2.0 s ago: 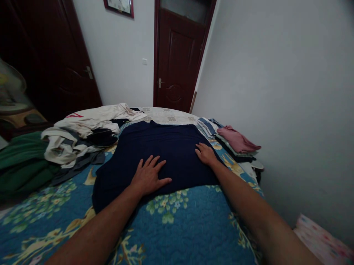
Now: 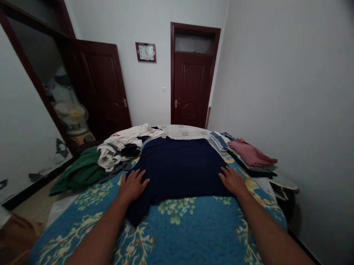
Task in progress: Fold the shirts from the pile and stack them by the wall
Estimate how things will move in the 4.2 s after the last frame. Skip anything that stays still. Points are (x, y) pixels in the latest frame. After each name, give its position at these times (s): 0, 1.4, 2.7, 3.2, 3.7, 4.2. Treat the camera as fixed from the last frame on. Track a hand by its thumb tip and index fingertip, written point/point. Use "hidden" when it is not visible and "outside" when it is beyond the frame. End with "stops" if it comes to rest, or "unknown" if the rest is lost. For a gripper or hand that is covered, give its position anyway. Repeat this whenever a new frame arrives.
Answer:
navy shirt with white and red stripes: (177, 167) (178, 166) (180, 166) (180, 169) (182, 155) (182, 156)
left hand: (148, 179)/(145, 170) (126, 209)/(136, 192) (129, 207)/(136, 203) (128, 196)/(134, 196) (141, 154)/(140, 156) (139, 163)/(138, 159)
right hand: (220, 173)/(222, 168) (247, 185)/(238, 177) (245, 196)/(242, 194) (244, 189)/(240, 186) unknown

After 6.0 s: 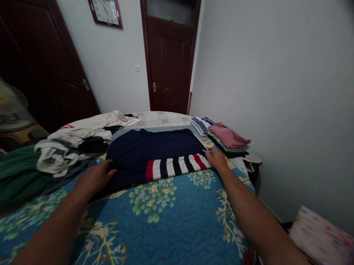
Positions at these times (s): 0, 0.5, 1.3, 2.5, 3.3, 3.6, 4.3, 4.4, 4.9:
left hand: (115, 169)/(113, 163) (114, 167)/(112, 162) (109, 167)/(109, 168) (150, 171)/(154, 165) (146, 157)/(145, 158) (152, 157)/(155, 155) (168, 171)/(161, 159) stops
right hand: (206, 151)/(208, 150) (208, 151)/(210, 152) (181, 164)/(179, 158) (173, 171)/(170, 168) (174, 171)/(170, 167) (173, 172)/(169, 165) (196, 156)/(195, 151) (206, 152)/(205, 148) (206, 147)/(204, 148)

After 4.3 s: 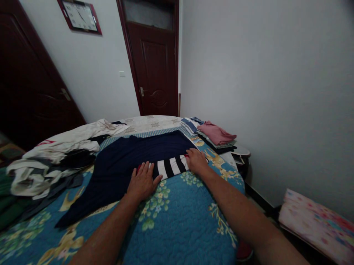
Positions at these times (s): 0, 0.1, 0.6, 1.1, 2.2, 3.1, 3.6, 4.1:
navy shirt with white and red stripes: (142, 156) (141, 156) (141, 157) (142, 157) (148, 161) (148, 162) (149, 161) (144, 163)
left hand: (161, 175)/(153, 164) (161, 175)/(153, 164) (161, 175)/(154, 164) (161, 175)/(153, 164) (162, 177)/(153, 165) (105, 185)/(99, 178) (81, 188)/(88, 178) (99, 184)/(95, 169)
right hand: (187, 157)/(186, 152) (197, 152)/(196, 148) (196, 147)/(195, 148) (197, 148)/(199, 148) (188, 157)/(195, 151) (193, 155)/(199, 152) (194, 155)/(201, 154) (183, 158)/(180, 153)

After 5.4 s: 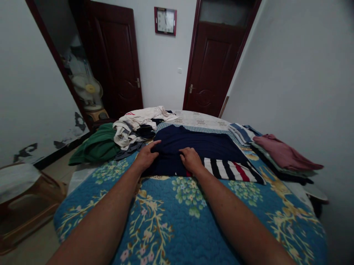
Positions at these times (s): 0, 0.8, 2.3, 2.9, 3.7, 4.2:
left hand: (157, 154)/(161, 141) (155, 153)/(156, 142) (171, 165)/(168, 154) (167, 163)/(165, 153) (167, 162)/(164, 153) (160, 165)/(157, 154)
right hand: (181, 155)/(179, 151) (178, 156)/(176, 152) (197, 169)/(200, 158) (238, 167)/(242, 161) (242, 168)/(244, 161) (245, 169)/(247, 163)

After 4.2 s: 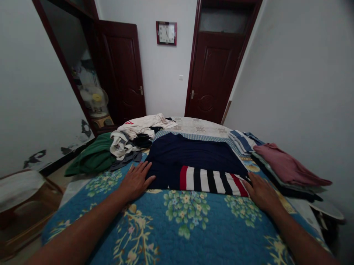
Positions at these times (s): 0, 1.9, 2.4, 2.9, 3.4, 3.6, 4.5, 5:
navy shirt with white and red stripes: (191, 163) (189, 166) (190, 167) (191, 166) (189, 171) stops
left hand: (154, 176)/(152, 164) (160, 135)/(159, 135) (165, 137)/(163, 136) (159, 137)/(159, 134) (157, 162)/(157, 157) (148, 162)/(154, 164) (161, 163)/(164, 160) (163, 168)/(168, 155)
right hand: (245, 182)/(247, 174) (228, 144)/(227, 143) (227, 143)/(224, 142) (237, 148)/(235, 146) (236, 171)/(234, 170) (242, 173)/(237, 169) stops

